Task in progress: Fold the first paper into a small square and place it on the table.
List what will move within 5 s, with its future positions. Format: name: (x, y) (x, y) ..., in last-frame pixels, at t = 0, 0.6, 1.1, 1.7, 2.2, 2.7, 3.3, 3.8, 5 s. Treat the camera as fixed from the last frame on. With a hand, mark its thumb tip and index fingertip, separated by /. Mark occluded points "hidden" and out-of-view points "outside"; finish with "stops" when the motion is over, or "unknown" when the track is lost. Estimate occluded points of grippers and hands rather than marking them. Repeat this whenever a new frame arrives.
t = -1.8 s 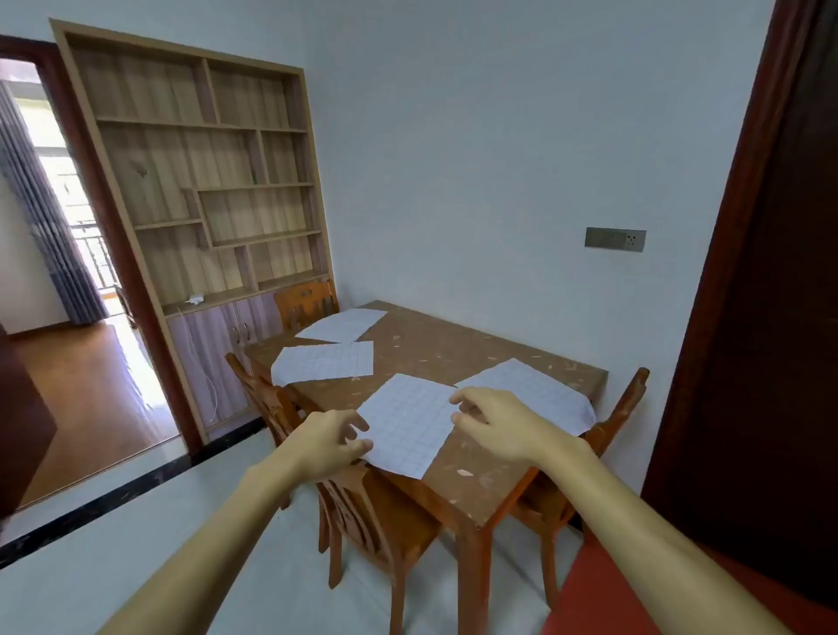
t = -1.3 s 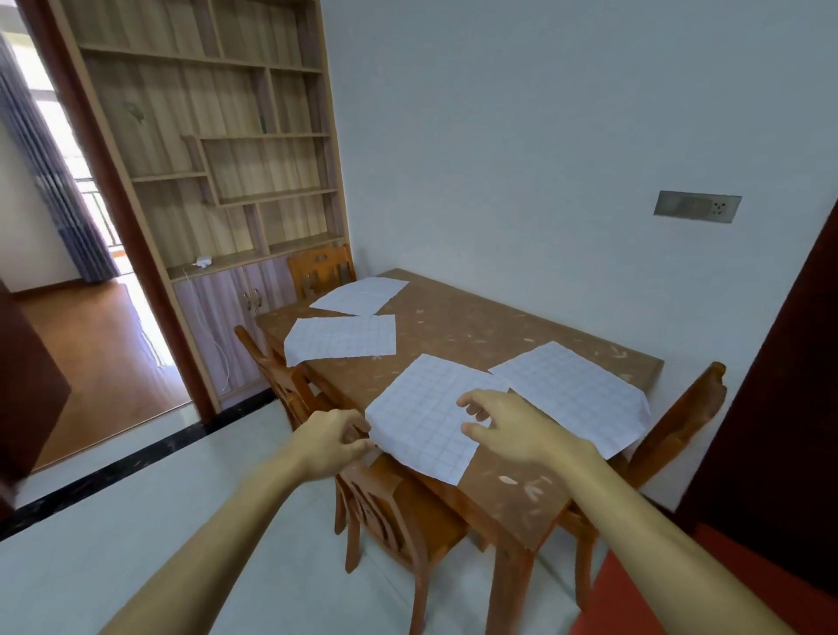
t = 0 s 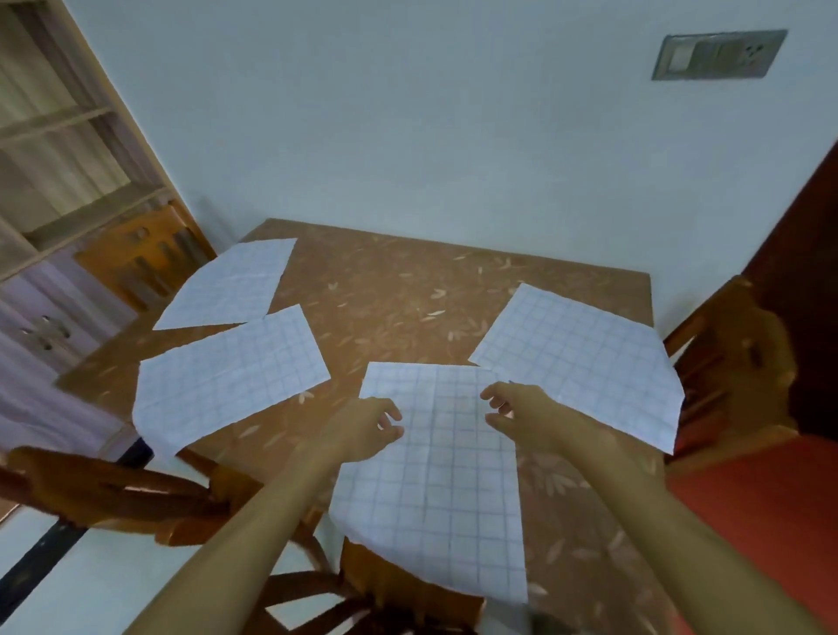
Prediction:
white grid-patterned sheet: (436, 474) (436, 474) (436, 474) (434, 458) (422, 421) (410, 393) (391, 476) (400, 562) (295, 595)
left hand: (403, 427)/(399, 420) (415, 388)/(417, 384) (440, 386)/(440, 360) (428, 363)/(428, 354) (376, 331)/(368, 331) (348, 299)/(332, 318) (354, 299)/(368, 312) (331, 278)/(354, 301) (268, 293)/(293, 287)
right hand: (486, 415)/(482, 396) (498, 389)/(493, 383) (477, 378)/(472, 363) (468, 374)/(472, 367) (471, 333)/(480, 328) (459, 285)/(481, 296) (373, 366)/(381, 324) (423, 308)/(411, 305) (414, 233)/(407, 254)

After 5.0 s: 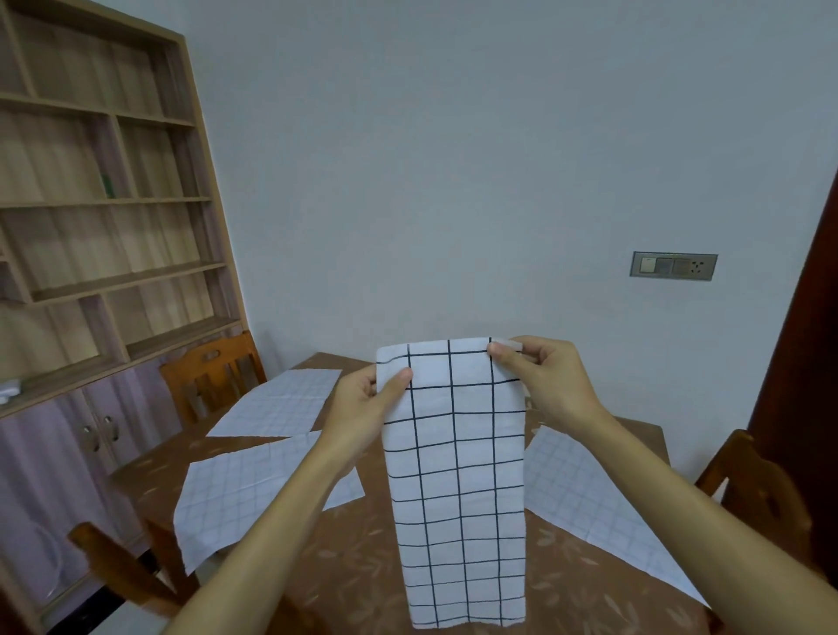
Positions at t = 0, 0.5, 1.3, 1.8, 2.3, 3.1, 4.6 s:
white grid-patterned sheet: (457, 482) (448, 454) (474, 447) (465, 452) (466, 434) (458, 456) (452, 440)
left hand: (406, 370)/(415, 371) (389, 344)/(400, 344) (380, 349)/(403, 345) (396, 357)/(392, 344) (394, 373)/(402, 355) (370, 351)/(389, 354) (384, 362)/(379, 385)
right hand: (493, 343)/(487, 356) (472, 371)/(468, 370) (518, 349)/(498, 354) (501, 342)/(493, 328) (481, 362)/(476, 351) (517, 346)/(492, 355) (485, 361)/(476, 359)

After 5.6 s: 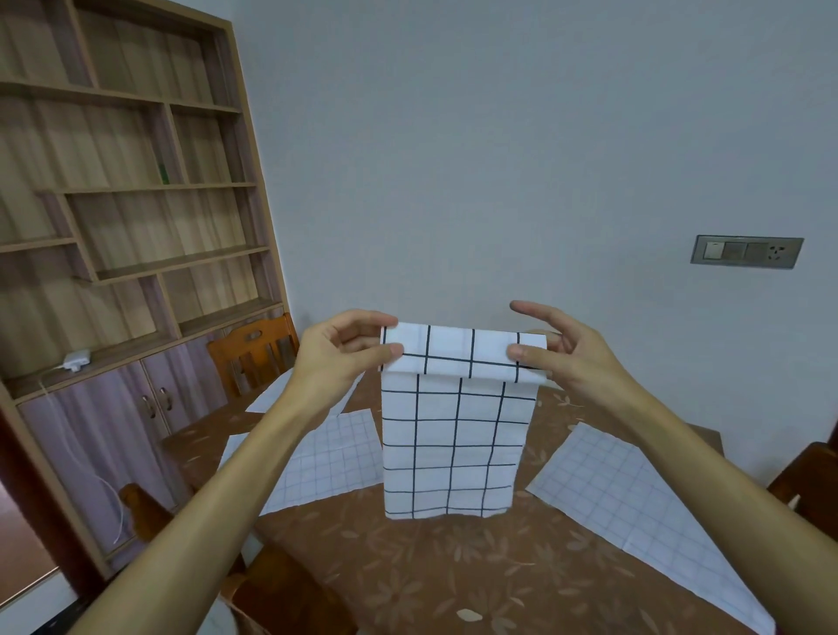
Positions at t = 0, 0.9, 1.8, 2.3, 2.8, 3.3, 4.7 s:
white grid-patterned sheet: (458, 419) (465, 425) (459, 425) (449, 396) (466, 408) (449, 405) (451, 395)
left hand: (397, 351)/(392, 324) (399, 344)/(408, 325) (367, 340)/(397, 339) (384, 338)/(384, 316) (399, 360)/(407, 336) (382, 348)/(396, 344) (387, 359)/(389, 335)
right hand: (514, 347)/(509, 311) (514, 354)/(498, 342) (522, 339)/(502, 334) (528, 301)/(500, 304) (507, 334)/(501, 321) (505, 353)/(491, 337) (492, 361)/(487, 336)

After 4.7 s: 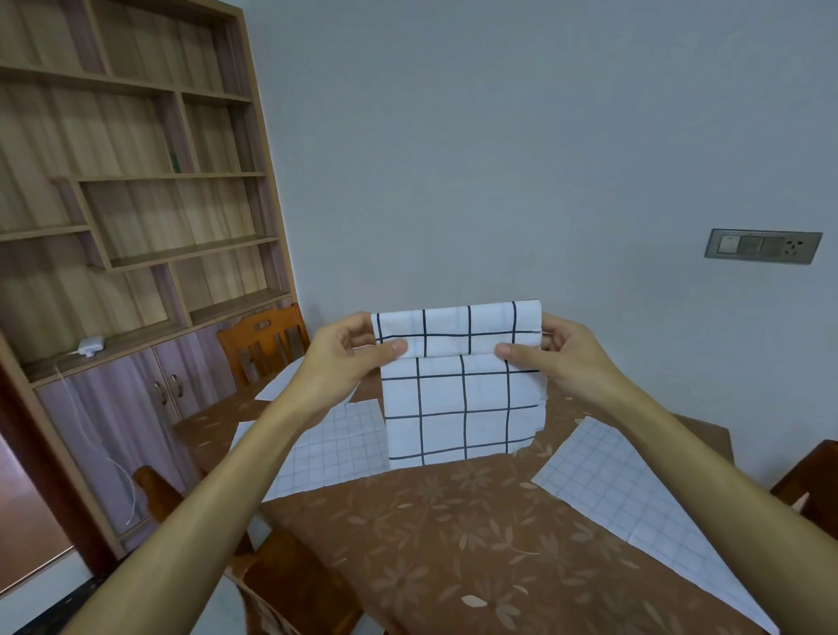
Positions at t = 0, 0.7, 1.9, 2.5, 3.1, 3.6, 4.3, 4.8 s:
white grid-patterned sheet: (462, 382) (472, 378) (466, 388) (463, 409) (470, 422) (473, 430) (481, 480) (500, 523)
left hand: (398, 345)/(401, 322) (398, 342)/(408, 334) (425, 400)/(431, 380) (467, 405)/(474, 398) (466, 419)/(463, 429) (447, 427)/(462, 415) (475, 461)/(469, 446) (484, 503)/(488, 522)
right hand: (503, 349)/(498, 324) (548, 325)/(509, 331) (518, 353)/(489, 341) (461, 401)/(455, 388) (477, 417)/(461, 413) (490, 425)/(470, 413) (482, 486)/(478, 476) (517, 508)/(516, 535)

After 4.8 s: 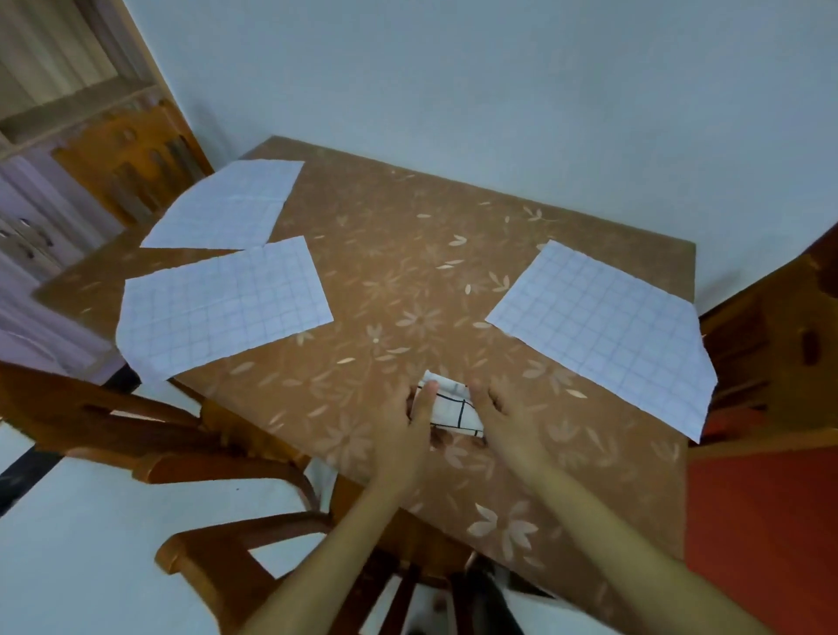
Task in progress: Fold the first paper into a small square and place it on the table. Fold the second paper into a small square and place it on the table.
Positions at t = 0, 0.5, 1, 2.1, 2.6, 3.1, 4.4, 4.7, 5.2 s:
white grid-patterned sheet: (449, 405) (441, 432) (438, 435) (443, 431) stops
left hand: (429, 385)/(434, 405) (425, 409)/(418, 422) (428, 432)/(427, 419) (439, 437)/(422, 412) (426, 460)/(433, 447) (541, 476)/(555, 471) (701, 333)/(694, 326) (670, 319)/(661, 314) (607, 310)/(594, 309)
right hand: (470, 383)/(468, 413) (455, 433)/(468, 420) (453, 436)/(445, 431) (459, 443)/(467, 427) (536, 468)/(525, 439) (677, 500)/(659, 473) (800, 323)/(773, 308) (738, 288)/(713, 279) (634, 270)/(615, 269)

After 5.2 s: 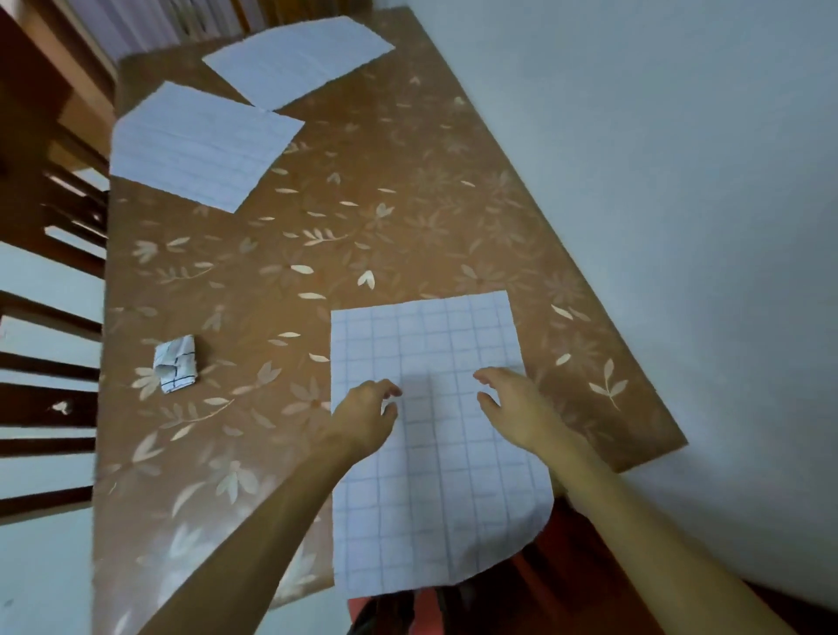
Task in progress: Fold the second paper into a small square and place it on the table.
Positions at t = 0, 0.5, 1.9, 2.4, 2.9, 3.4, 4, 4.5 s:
white grid-patterned sheet: (432, 439) (432, 439) (460, 399) (464, 546) outside hidden hidden hidden
left hand: (392, 401)/(398, 391) (412, 328)/(409, 294) (327, 264)/(322, 256) (246, 164)/(235, 219) (356, 117)/(347, 200) unknown
right hand: (482, 393)/(478, 374) (490, 306)/(488, 289) (597, 234)/(600, 230) (711, 219)/(728, 227) (600, 163)/(622, 166) unknown

